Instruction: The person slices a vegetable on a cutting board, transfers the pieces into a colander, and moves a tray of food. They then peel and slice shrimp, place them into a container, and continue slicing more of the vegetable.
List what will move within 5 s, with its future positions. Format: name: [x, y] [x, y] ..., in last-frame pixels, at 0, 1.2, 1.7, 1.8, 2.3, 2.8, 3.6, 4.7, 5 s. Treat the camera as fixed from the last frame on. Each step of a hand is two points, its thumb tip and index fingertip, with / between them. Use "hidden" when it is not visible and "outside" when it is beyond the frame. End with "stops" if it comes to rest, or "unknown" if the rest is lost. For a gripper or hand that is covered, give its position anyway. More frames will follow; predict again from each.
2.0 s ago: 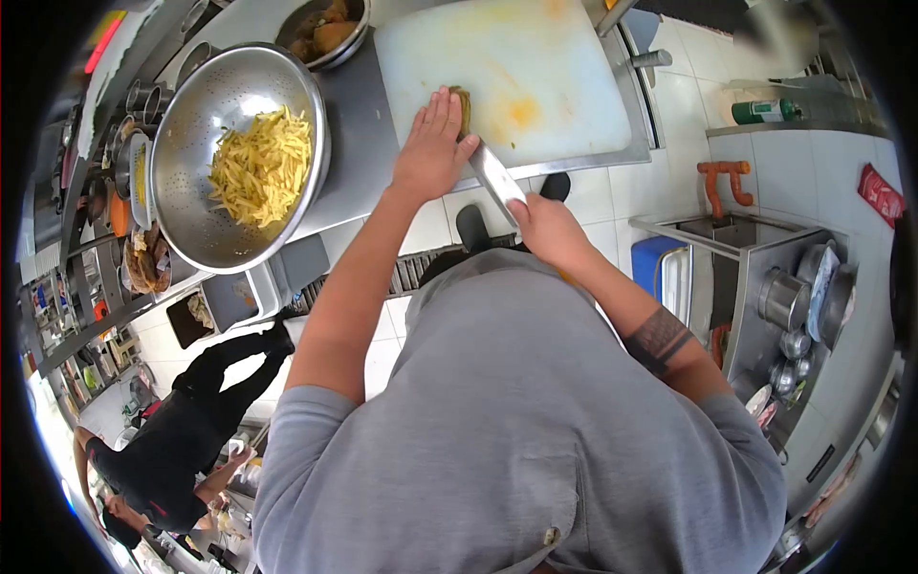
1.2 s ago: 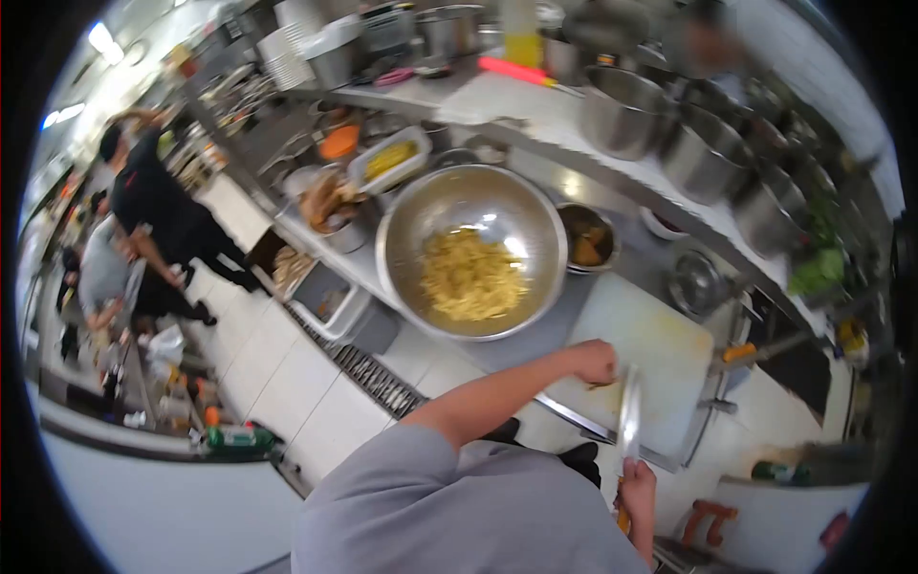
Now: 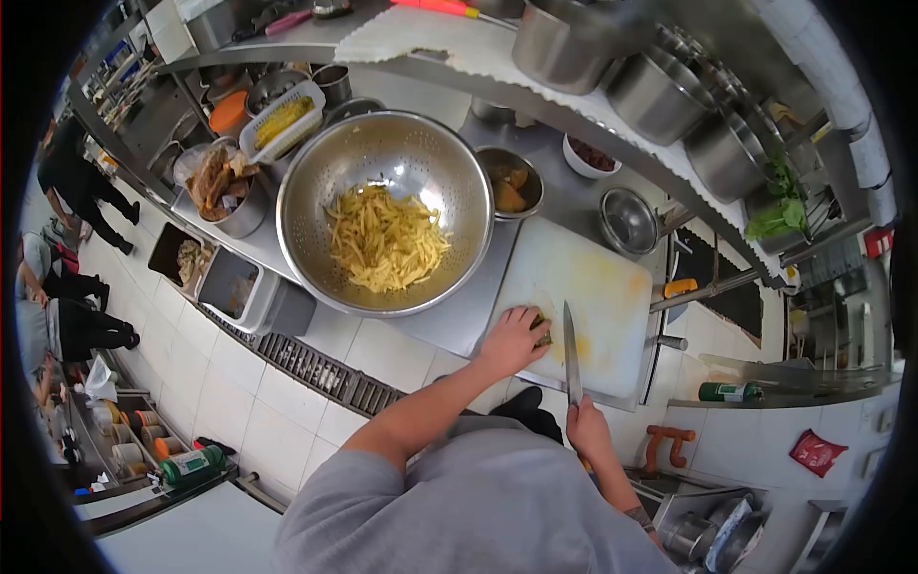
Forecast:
chef's knife with yellow handle: [575, 385] [557, 363] [564, 359] [555, 372] [558, 357] [550, 351] [544, 363] [527, 356] [456, 291]
greenish-yellow pickled vegetable piece: [541, 329] [542, 332] [540, 334] [541, 331] [540, 324] [540, 323] [541, 326] [428, 255] [392, 232]
left hand: [546, 345]/[548, 320] [540, 331]/[542, 322] [537, 330]/[540, 321] [535, 330]/[537, 322] [533, 329]/[536, 322] [531, 324]/[533, 319] [525, 326]/[528, 322] [543, 288]/[548, 267] [410, 194]/[405, 173]
right hand: [571, 404]/[580, 406] [567, 389]/[569, 383] [568, 381]/[572, 374] [562, 392]/[566, 385] [561, 381]/[564, 376] [554, 381]/[556, 372] [542, 389]/[545, 382] [513, 351]/[510, 359] [455, 313]/[456, 325]

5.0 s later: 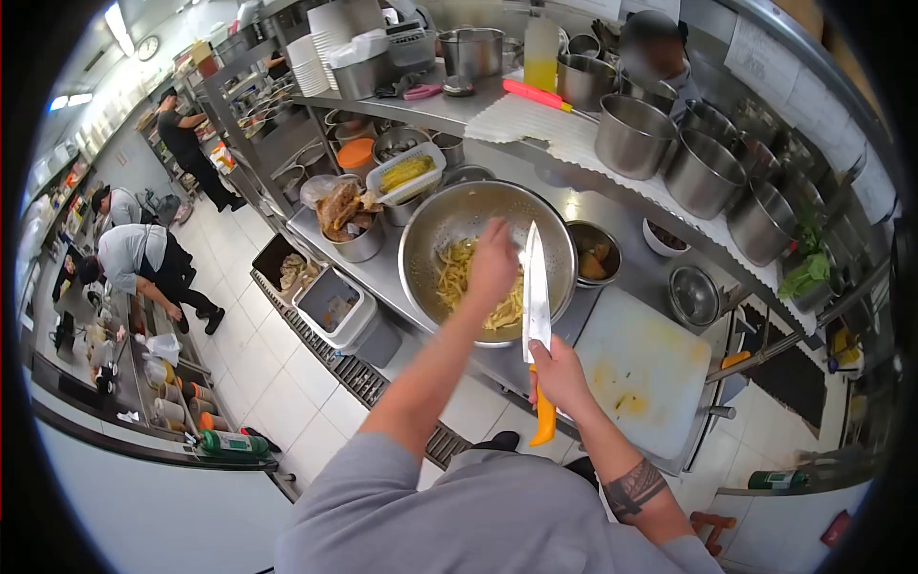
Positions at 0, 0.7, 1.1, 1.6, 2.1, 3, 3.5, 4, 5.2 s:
chef's knife with yellow handle: [538, 327] [628, 425] [638, 393] [635, 454] [664, 415] [689, 358] [685, 354] [689, 358] [728, 367]
greenish-yellow pickled vegetable piece: [492, 280] [467, 264] [467, 264] [467, 264] [467, 264] [467, 264] [467, 264] [467, 264] hidden
left hand: [512, 249]/[510, 233] [495, 313]/[493, 296] [464, 413]/[468, 403] [461, 478]/[471, 470] [414, 383]/[422, 374] [375, 267]/[382, 259] [412, 267]/[419, 260] [434, 288]/[439, 285] [609, 253]/[596, 243]
right hand: [534, 344]/[534, 356] [623, 439]/[629, 442] [634, 423]/[644, 407] [635, 465]/[641, 462] [700, 433]/[696, 412] [725, 317]/[732, 321] [721, 299]/[731, 314] [725, 296]/[736, 317] [736, 353]/[749, 365]

